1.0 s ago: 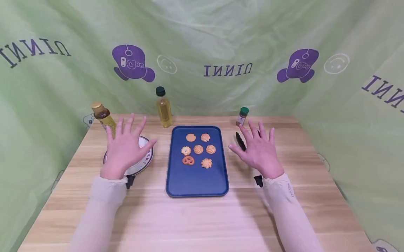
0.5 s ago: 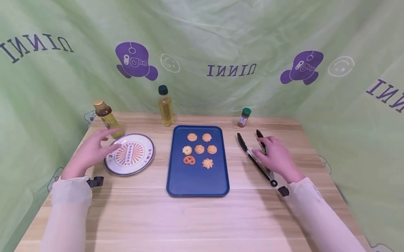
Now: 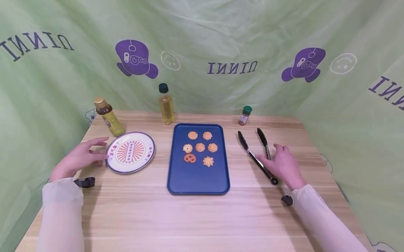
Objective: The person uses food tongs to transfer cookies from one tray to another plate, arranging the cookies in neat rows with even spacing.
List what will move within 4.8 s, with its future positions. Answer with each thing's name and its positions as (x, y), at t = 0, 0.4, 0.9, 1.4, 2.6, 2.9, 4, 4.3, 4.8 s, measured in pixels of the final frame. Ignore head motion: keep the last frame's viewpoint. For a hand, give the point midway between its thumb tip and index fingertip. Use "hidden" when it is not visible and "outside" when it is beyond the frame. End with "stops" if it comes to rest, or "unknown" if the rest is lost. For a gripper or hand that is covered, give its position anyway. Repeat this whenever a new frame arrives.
black and steel food tongs: (259, 155) (259, 155) (259, 154) (255, 147) (203, 140) (200, 140) (199, 142) (192, 140) (158, 140)
flat round cookie: (193, 135) (193, 135) (193, 135) (193, 135) (193, 135) (193, 135) (191, 135) (181, 131) (143, 134)
right hand: (267, 150) (263, 158) (261, 162) (266, 154) (221, 145) (219, 146) (218, 146) (208, 145) (170, 146)

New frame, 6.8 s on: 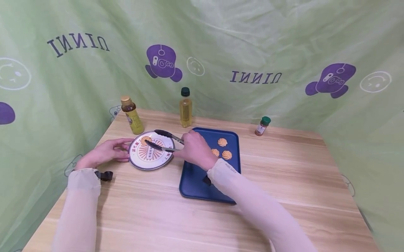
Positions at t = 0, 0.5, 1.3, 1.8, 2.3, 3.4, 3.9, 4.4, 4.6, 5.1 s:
black and steel food tongs: (172, 144) (187, 142) (225, 146) (242, 151) (241, 152) (229, 144) (199, 145) (178, 143) (173, 145) (173, 146)
swirled butter cookie: (222, 142) (222, 142) (222, 142) (222, 142) (222, 142) (210, 134) (181, 135) (162, 136) (159, 138) (158, 139)
right hand: (179, 152) (195, 148) (232, 152) (248, 156) (247, 159) (235, 150) (206, 151) (183, 153) (180, 155) (180, 155)

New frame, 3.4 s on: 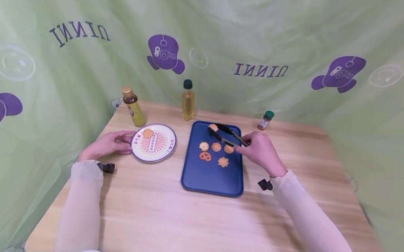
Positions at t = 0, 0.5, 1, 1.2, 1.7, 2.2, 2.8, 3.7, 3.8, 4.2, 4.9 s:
black and steel food tongs: (232, 139) (201, 139) (180, 137) (175, 139) (175, 140) (176, 141) (190, 143) (220, 154) stops
swirled butter cookie: (213, 128) (183, 128) (164, 129) (161, 132) stops
right hand: (237, 145) (208, 146) (185, 147) (182, 149) (182, 149) (182, 151) (200, 151) (230, 162) stops

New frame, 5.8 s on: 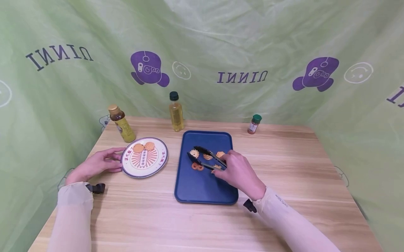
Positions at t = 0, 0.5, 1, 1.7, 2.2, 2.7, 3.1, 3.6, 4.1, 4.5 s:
black and steel food tongs: (209, 160) (189, 154) (155, 157) (145, 161) (145, 160) (145, 159) (165, 161) (206, 163) (223, 166) (223, 167)
pale ring-shaped cookie: (194, 153) (173, 147) (140, 152) (132, 157) stops
right hand: (217, 167) (197, 161) (164, 166) (154, 170) (154, 169) (156, 168) (175, 170) (214, 170) (232, 172) (234, 174)

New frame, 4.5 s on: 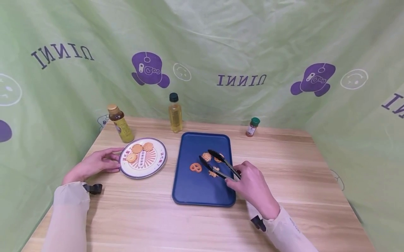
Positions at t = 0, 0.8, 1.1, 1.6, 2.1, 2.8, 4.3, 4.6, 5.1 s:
black and steel food tongs: (222, 169) (221, 168) (218, 167) (203, 164) (176, 160) (158, 162) (170, 166) (183, 168) (215, 172)
swirled butter cookie: (206, 157) (205, 157) (203, 155) (187, 153) (160, 153) (144, 156) stops
right hand: (231, 176) (230, 175) (227, 173) (210, 171) (184, 168) (168, 173) (179, 174) (193, 176) (224, 179)

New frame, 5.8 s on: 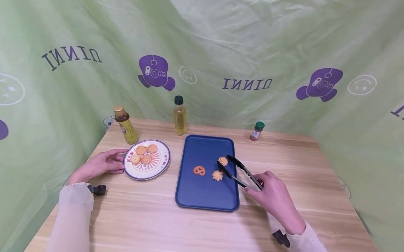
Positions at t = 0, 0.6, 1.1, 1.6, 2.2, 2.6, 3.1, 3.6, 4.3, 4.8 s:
black and steel food tongs: (242, 176) (242, 176) (241, 175) (235, 167) (207, 163) (188, 163) (175, 163) (174, 164) (180, 163) (203, 172)
swirled butter cookie: (222, 162) (224, 161) (223, 160) (217, 152) (189, 151) (170, 153) (158, 156) stops
right hand: (250, 184) (252, 184) (251, 183) (244, 176) (217, 171) (197, 172) (184, 171) (183, 171) (191, 173) (213, 180)

